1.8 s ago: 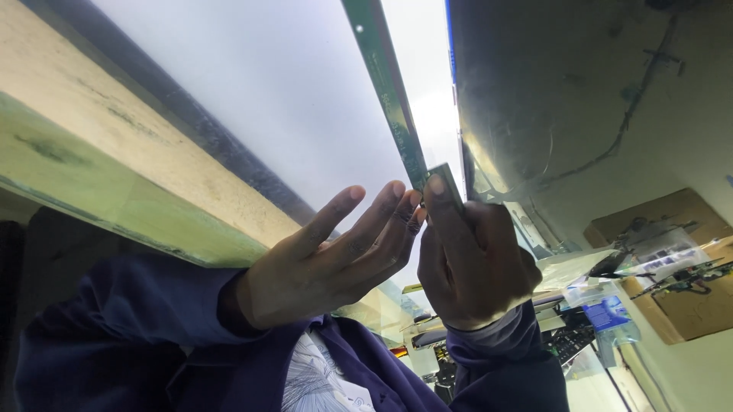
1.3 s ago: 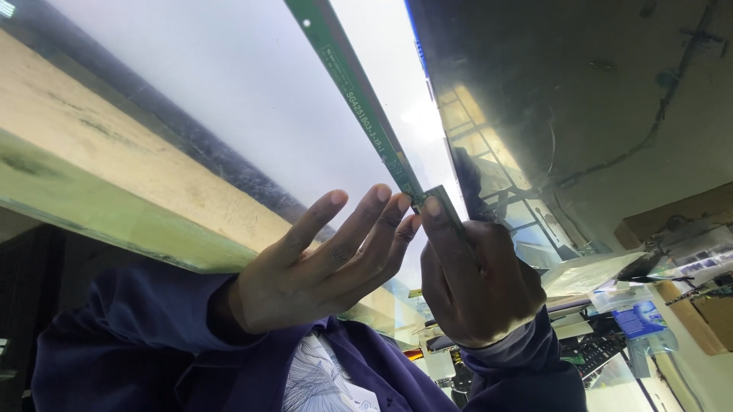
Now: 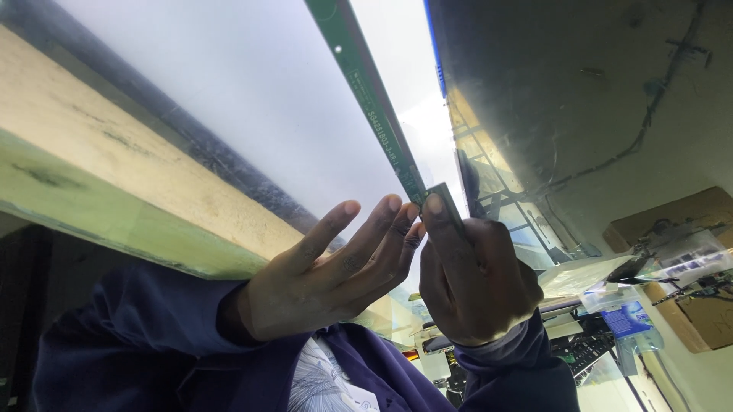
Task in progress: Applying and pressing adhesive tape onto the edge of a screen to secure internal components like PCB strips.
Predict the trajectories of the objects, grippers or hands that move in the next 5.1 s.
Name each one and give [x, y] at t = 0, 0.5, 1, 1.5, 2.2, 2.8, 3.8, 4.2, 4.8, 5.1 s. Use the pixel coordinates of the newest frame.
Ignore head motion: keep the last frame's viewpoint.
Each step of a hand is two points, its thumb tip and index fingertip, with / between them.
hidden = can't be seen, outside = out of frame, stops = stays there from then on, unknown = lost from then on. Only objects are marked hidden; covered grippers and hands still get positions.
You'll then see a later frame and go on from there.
short green circuit board piece: [452, 212] [451, 207] [450, 206] [447, 203] [446, 193] [447, 203] [462, 212] [460, 206] [460, 223] [458, 224]
left hand: [391, 264]/[420, 226] [386, 265]/[416, 224] [385, 262]/[414, 227] [385, 258]/[412, 224] [384, 260]/[409, 224] [384, 260]/[412, 227] [395, 247]/[422, 222] [395, 252]/[418, 226] [400, 248]/[421, 221] [401, 245]/[422, 221]
right hand: [439, 219]/[437, 212] [443, 212]/[433, 206] [439, 212]/[432, 204] [431, 205]/[429, 200] [431, 201]/[428, 192] [432, 205]/[427, 197] [449, 206]/[449, 198] [441, 205]/[441, 193] [460, 221]/[442, 213] [454, 224]/[442, 216]

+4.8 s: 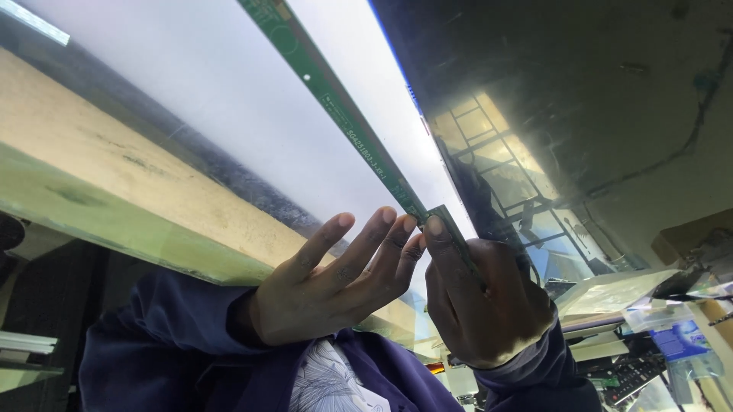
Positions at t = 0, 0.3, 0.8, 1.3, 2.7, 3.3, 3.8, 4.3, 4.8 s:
short green circuit board piece: [457, 236] [458, 237] [463, 242] [460, 238] [453, 227] [448, 228] [442, 215] stops
left hand: [399, 259]/[418, 233] [401, 257]/[420, 234] [400, 257]/[424, 233] [396, 258]/[420, 234] [392, 267]/[420, 235] [390, 267]/[416, 239] [391, 272]/[414, 238] [388, 269]/[413, 235] [382, 272]/[411, 239]
right hand: [459, 234]/[436, 226] [456, 236]/[439, 229] [457, 242]/[443, 236] [450, 234]/[440, 227] [437, 232]/[437, 224] [436, 231]/[431, 225] [426, 219]/[423, 213] [420, 220]/[423, 212] [425, 214]/[422, 207]

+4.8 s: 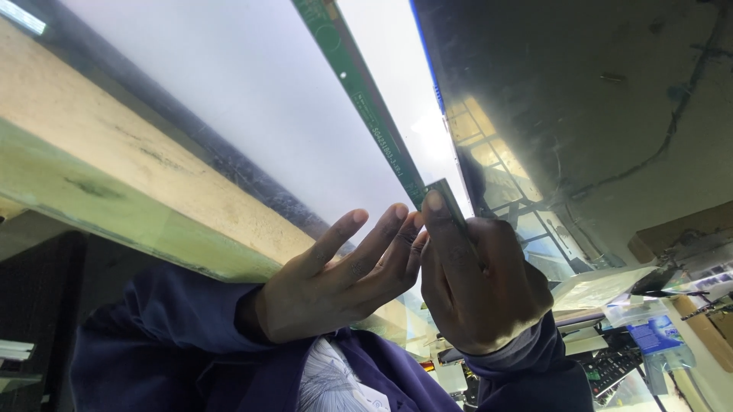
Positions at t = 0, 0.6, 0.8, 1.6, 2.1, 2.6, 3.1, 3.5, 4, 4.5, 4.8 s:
short green circuit board piece: [455, 209] [451, 203] [450, 202] [463, 251] [471, 236] [462, 230] [462, 226] [464, 230] [458, 223] [456, 214] [455, 212]
left hand: [394, 266]/[422, 235] [409, 274]/[423, 233] [401, 273]/[421, 234] [406, 252]/[426, 231] [408, 254]/[429, 229] [409, 256]/[428, 228] [403, 259]/[428, 231] [404, 258]/[430, 231] [404, 259]/[427, 232] [394, 260]/[425, 232] [397, 267]/[423, 232]
right hand: [435, 212]/[437, 204] [432, 212]/[435, 198] [435, 207]/[432, 196] [470, 261]/[477, 250] [455, 244]/[461, 239] [445, 234]/[447, 227] [441, 234]/[447, 226] [450, 231]/[446, 224] [435, 225]/[441, 217] [431, 221]/[441, 213] [443, 214]/[438, 209]

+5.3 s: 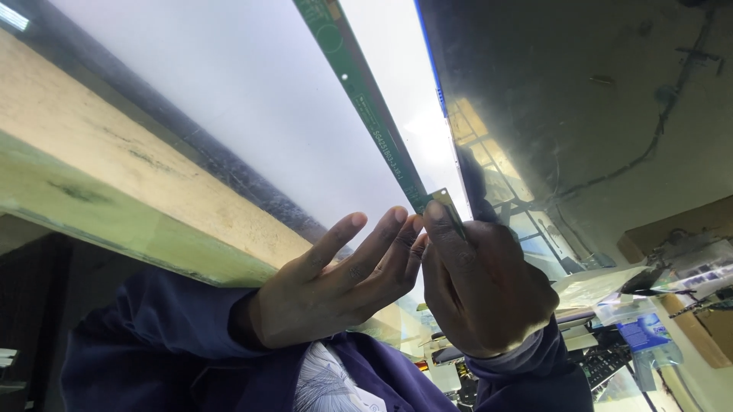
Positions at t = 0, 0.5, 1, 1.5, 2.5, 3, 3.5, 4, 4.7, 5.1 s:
short green circuit board piece: [455, 217] [456, 217] [453, 214] [455, 214] [457, 212] [455, 212] [460, 214] [461, 219] [475, 245] [481, 251]
left hand: [397, 274]/[422, 237] [396, 271]/[421, 237] [395, 269]/[420, 237] [396, 269]/[420, 236] [396, 274]/[421, 238] [399, 275]/[422, 238] [407, 271]/[423, 236] [403, 268]/[424, 239] [414, 253]/[436, 236] [416, 244]/[436, 235]
right hand: [437, 223]/[439, 214] [438, 221]/[438, 216] [431, 220]/[434, 212] [431, 225]/[436, 214] [436, 213]/[437, 206] [434, 215]/[437, 208] [439, 215]/[437, 204] [440, 215]/[441, 210] [462, 238]/[463, 237] [457, 245]/[469, 240]

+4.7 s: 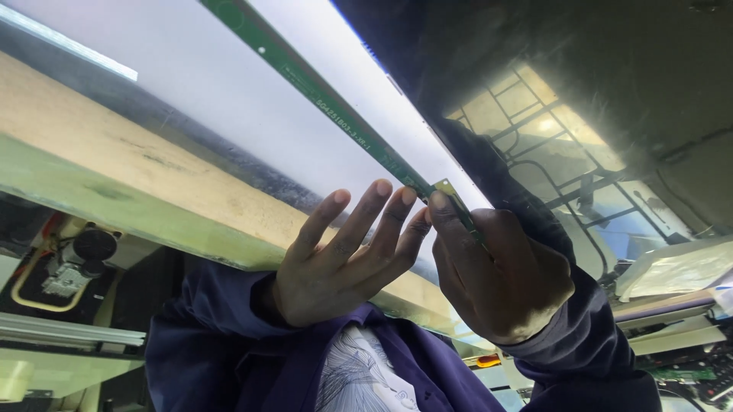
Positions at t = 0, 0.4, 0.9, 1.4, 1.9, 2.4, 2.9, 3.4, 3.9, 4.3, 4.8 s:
short green circuit board piece: [462, 211] [471, 217] [468, 213] [466, 216] [463, 216] [462, 212] [455, 206] [445, 194] [432, 182] [425, 176] [422, 173]
left hand: [413, 228]/[428, 208] [419, 220]/[431, 206] [414, 226]/[434, 209] [416, 228]/[430, 211] [412, 234]/[429, 213] [410, 231]/[429, 209] [409, 237]/[428, 210] [405, 244]/[419, 217] [399, 249]/[418, 216] [406, 253]/[418, 213] [400, 253]/[418, 216]
right hand: [452, 205]/[440, 202] [448, 214]/[451, 206] [447, 208]/[448, 204] [442, 207]/[443, 203] [441, 209]/[441, 200] [432, 204]/[439, 199] [424, 207]/[431, 196] [426, 200]/[418, 186] [410, 190]/[406, 177] [397, 183]/[398, 169] [396, 182]/[394, 167]

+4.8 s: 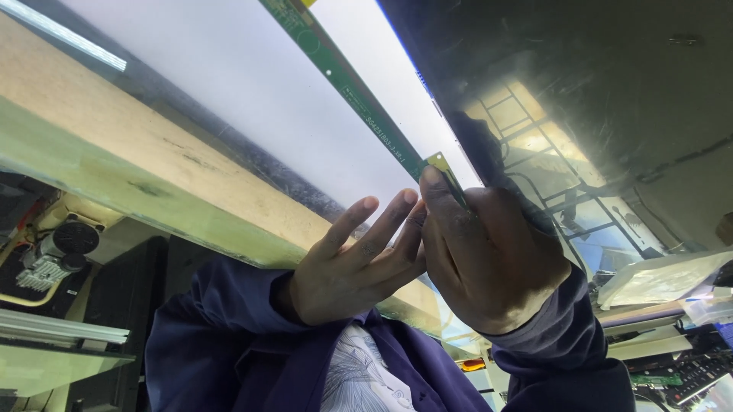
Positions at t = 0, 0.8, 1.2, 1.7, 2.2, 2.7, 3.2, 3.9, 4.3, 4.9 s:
short green circuit board piece: [455, 185] [459, 194] [474, 208] [483, 217] [488, 228] [486, 223] [483, 226] outside outside outside
left hand: [421, 255]/[438, 222] [416, 248]/[438, 218] [422, 242]/[440, 220] [425, 240]/[445, 217] [429, 226]/[448, 217] [430, 226]/[448, 219] [416, 237]/[447, 219] [442, 283]/[472, 263] [465, 351]/[491, 332] [491, 398]/[499, 405]
right hand: [429, 192]/[431, 179] [439, 199]/[438, 188] [447, 210]/[452, 201] [458, 210]/[461, 206] [473, 220]/[470, 217] [458, 215]/[470, 214] [462, 220]/[465, 219] outside outside outside

